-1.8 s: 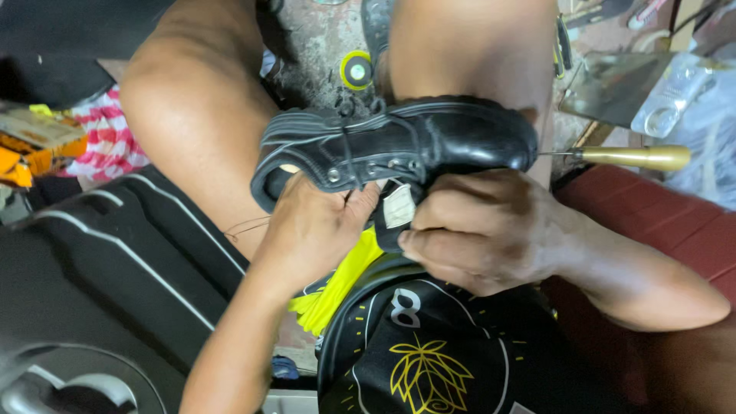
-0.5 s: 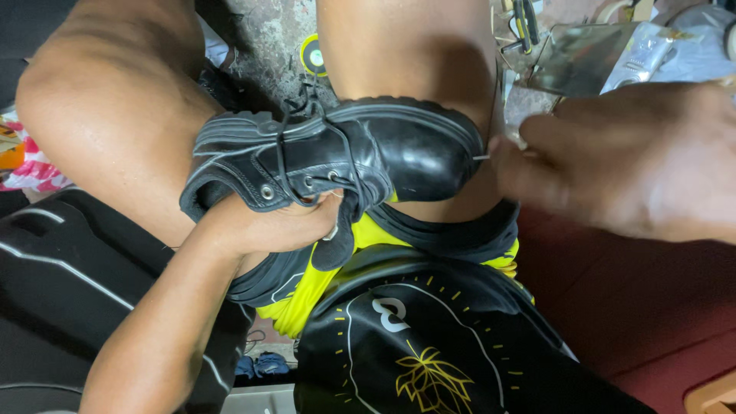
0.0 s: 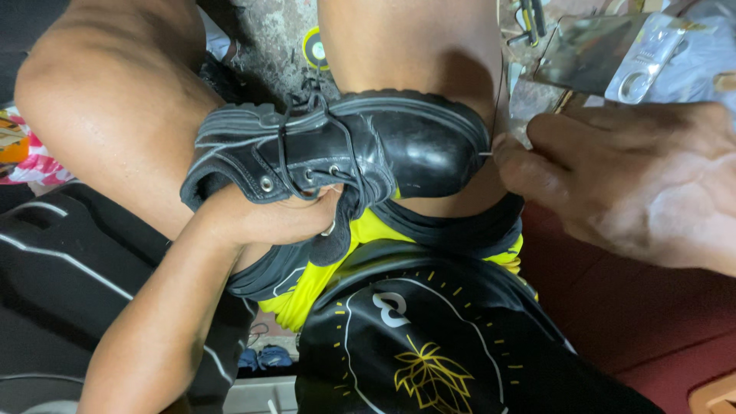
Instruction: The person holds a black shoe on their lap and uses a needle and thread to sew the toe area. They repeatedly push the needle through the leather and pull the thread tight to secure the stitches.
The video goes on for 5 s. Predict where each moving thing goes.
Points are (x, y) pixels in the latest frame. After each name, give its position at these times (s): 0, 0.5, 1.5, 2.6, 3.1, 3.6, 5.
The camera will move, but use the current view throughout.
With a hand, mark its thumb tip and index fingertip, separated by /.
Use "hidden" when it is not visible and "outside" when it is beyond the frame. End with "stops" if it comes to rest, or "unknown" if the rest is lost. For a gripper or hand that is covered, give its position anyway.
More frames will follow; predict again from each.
black leather shoe: (338, 155) (339, 141) (334, 157) (312, 159) (312, 159) (312, 159) (353, 169)
wooden-handled sewing awl: (495, 153) (499, 145) (525, 141) (547, 144) (589, 171) hidden (544, 136)
black sewing thread: (501, 80) (505, 89) (475, 107) (498, 116) (239, 225) (226, 236) (191, 284)
left hand: (340, 180)/(348, 177) (337, 173)/(347, 167) (325, 191)/(324, 187) (490, 145)/(496, 110) (522, 199)/(566, 109) (536, 206)/(532, 104) (130, 294)/(155, 301)
right hand: (547, 180)/(512, 153) (534, 150)/(520, 130) (498, 177)/(575, 146) (493, 206)/(484, 160) (547, 192)/(537, 163) (565, 170)/(553, 128) (459, 176)/(517, 98)

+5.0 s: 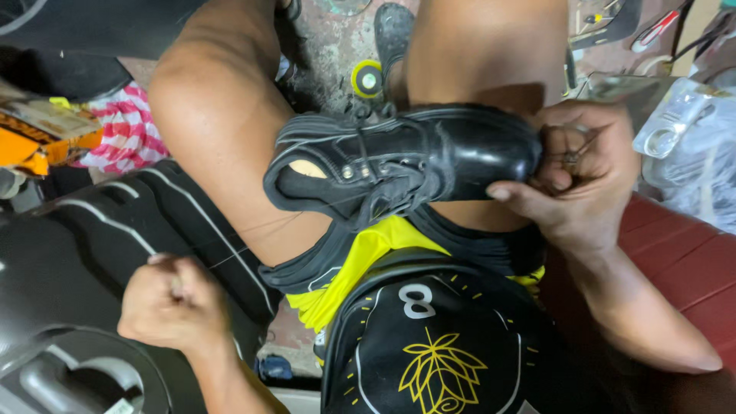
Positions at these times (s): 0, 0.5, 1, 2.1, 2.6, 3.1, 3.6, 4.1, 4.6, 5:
black leather shoe: (405, 159) (398, 165) (405, 156) (384, 159) (396, 166) (384, 169) (374, 147) (368, 144) (360, 147) (364, 152)
wooden-handled sewing awl: (572, 160) (557, 175) (564, 172) (719, 150) (556, 155) (651, 136) (538, 168) (504, 167) (487, 176) (487, 172)
black sewing thread: (247, 239) (253, 230) hidden (294, 194) (261, 220) (291, 214) (531, 124) stops
left hand: (183, 249)/(202, 259) (349, 198)/(347, 194) (354, 189)/(365, 177) (359, 185)/(359, 177) (360, 202)/(370, 198) (414, 203)/(406, 190) (391, 184)/(391, 159) (391, 184)/(389, 163) (414, 212)/(395, 200) (430, 212)/(358, 243)
right hand: (490, 189)/(550, 126) (495, 185)/(557, 130) (474, 199)/(527, 136) (626, 163)/(598, 188) (509, 143)/(523, 177) (655, 94)/(602, 127) (529, 185)/(508, 166) (508, 199)/(492, 169) (524, 214)/(494, 183) (528, 205)/(497, 180)

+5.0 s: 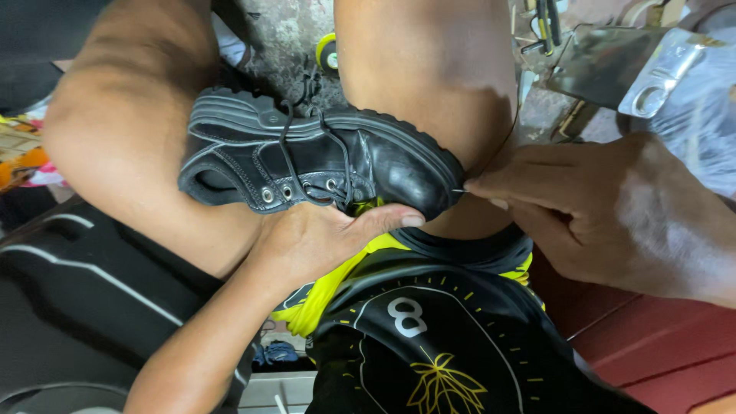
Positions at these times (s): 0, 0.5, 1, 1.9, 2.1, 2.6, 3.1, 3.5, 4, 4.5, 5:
black leather shoe: (324, 159) (332, 153) (333, 164) (338, 143) (338, 156) (348, 150) (340, 152) (337, 147) (340, 151) (339, 145) (346, 142)
wooden-handled sewing awl: (465, 191) (476, 197) (470, 220) (470, 220) (470, 220) (470, 220) (508, 186) (498, 179) (502, 195) (491, 189) (505, 186)
black sewing thread: (511, 129) hidden hidden (216, 278) (272, 250) (399, 185) (513, 127) (514, 131) (511, 139) (519, 123) (518, 138)
left hand: (409, 218)/(338, 255) (380, 234)/(421, 208) (198, 223)/(218, 239) (208, 285)/(212, 278) (295, 225)/(310, 211) (358, 179)/(372, 158) (350, 190)/(357, 180) (350, 189)/(357, 181) (349, 189)/(354, 184) (342, 183)/(348, 182) (344, 184)/(353, 176)
right hand: (518, 201)/(480, 179) (512, 202)/(505, 196) (486, 234)/(475, 166) (391, 228)/(376, 229) (403, 245)/(387, 242) (435, 304)/(404, 271) (573, 209)/(527, 185) (559, 215)/(529, 185) (523, 211)/(540, 194) (531, 205)/(521, 185) (533, 186)/(536, 185)

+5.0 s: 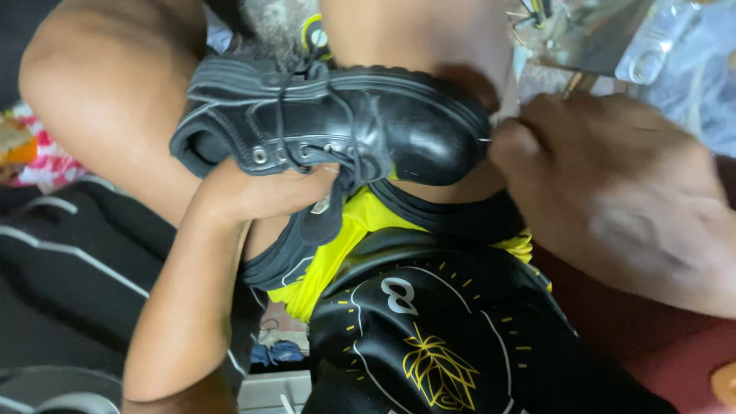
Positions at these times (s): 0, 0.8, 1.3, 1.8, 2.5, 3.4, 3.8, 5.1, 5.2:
black leather shoe: (331, 124) (328, 137) (307, 136) (307, 136) (307, 136) (307, 136) (326, 149) (331, 143) (331, 141)
wooden-handled sewing awl: (489, 140) (662, 95) (555, 167) (538, 153) hidden (594, 133) (523, 144) (577, 171) (566, 148)
black sewing thread: (504, 108) (504, 132) (494, 138) (487, 152) hidden (503, 137) (527, 115) (490, 113) (490, 113)
left hand: (330, 166)/(339, 157) (256, 216)/(252, 182) (497, 162)/(506, 142) (446, 160)/(488, 88) (515, 207)/(506, 76) (260, 203)/(256, 195) (250, 185)/(227, 225) (313, 176)/(310, 154) (313, 173)/(306, 152)
right hand: (518, 151)/(521, 148) (563, 125)/(634, 112) (527, 206)/(583, 152) (530, 180)/(557, 160) (541, 153)/(532, 125) (555, 177)/(554, 113) (452, 178)/(493, 93) (510, 224)/(514, 71) (505, 224)/(505, 82)

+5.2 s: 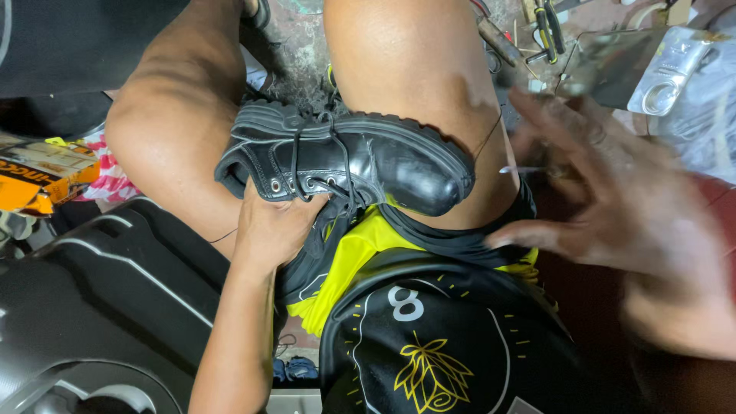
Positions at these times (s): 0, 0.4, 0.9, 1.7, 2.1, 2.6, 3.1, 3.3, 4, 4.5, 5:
black leather shoe: (345, 161) (343, 153) (326, 159) (340, 158) (339, 156) (331, 167) (307, 167) (310, 164) (238, 216) (241, 208) (324, 184)
wooden-handled sewing awl: (546, 170) (577, 165) (454, 164) (461, 181) (458, 180) (451, 189) (443, 186) (442, 183) (500, 168) stops
black sewing thread: (488, 138) (485, 171) (220, 236) (470, 119) (470, 119) (470, 119) (470, 119) (470, 119) (213, 253) (168, 266) (205, 258)
left hand: (329, 189)/(324, 170) (324, 191)/(327, 177) (344, 196)/(344, 182) (401, 212)/(389, 192) (404, 212)/(387, 198) (413, 218)/(402, 187) (412, 218)/(396, 192) (417, 216)/(390, 195) (248, 258)/(225, 244) (209, 280)/(219, 287) (343, 200)/(343, 178)
right hand: (502, 241)/(501, 111) (541, 173)/(532, 180) (424, 157)/(453, 172) (503, 197)/(473, 170) (504, 194)/(470, 166) (496, 204)/(458, 180) (489, 197)/(459, 182) (465, 193)/(455, 174) (369, 271)/(324, 227) (386, 249)/(344, 235) (387, 290)/(339, 275)

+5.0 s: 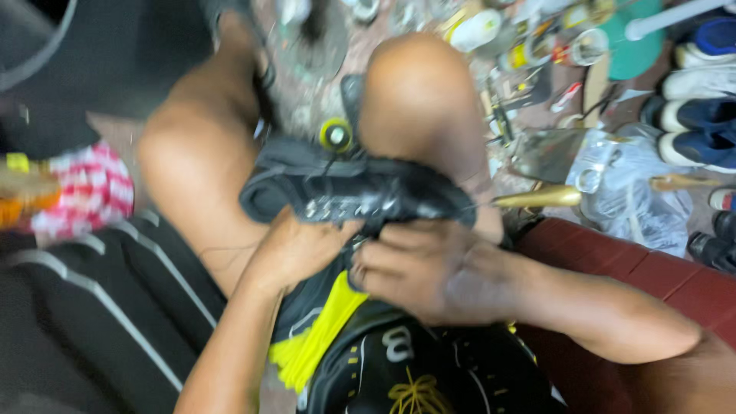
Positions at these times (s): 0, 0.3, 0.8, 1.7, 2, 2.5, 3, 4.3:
black leather shoe: (359, 190) (356, 191) (346, 184) (339, 182) (350, 181) (352, 192) (357, 185) (352, 165)
wooden-handled sewing awl: (531, 199) (504, 197) (467, 211) hidden hidden (502, 200) (608, 164) (502, 200)
black sewing thread: (228, 251) (238, 238) (235, 227) (232, 223) (238, 224) (481, 179) (494, 192) (450, 209)
left hand: (360, 214)/(361, 194) (358, 213)/(364, 198) (357, 208)/(365, 204) (349, 207)/(353, 214) (353, 209)/(363, 206) (349, 216)/(363, 205) (320, 225)/(318, 212) (483, 227)/(479, 116)
right hand: (401, 300)/(358, 281) (505, 215)/(506, 186) (504, 228)/(482, 211) (482, 223)/(476, 218) (508, 227)/(487, 202) (488, 221)/(545, 189) (544, 199)/(596, 158) (469, 235)/(466, 221)

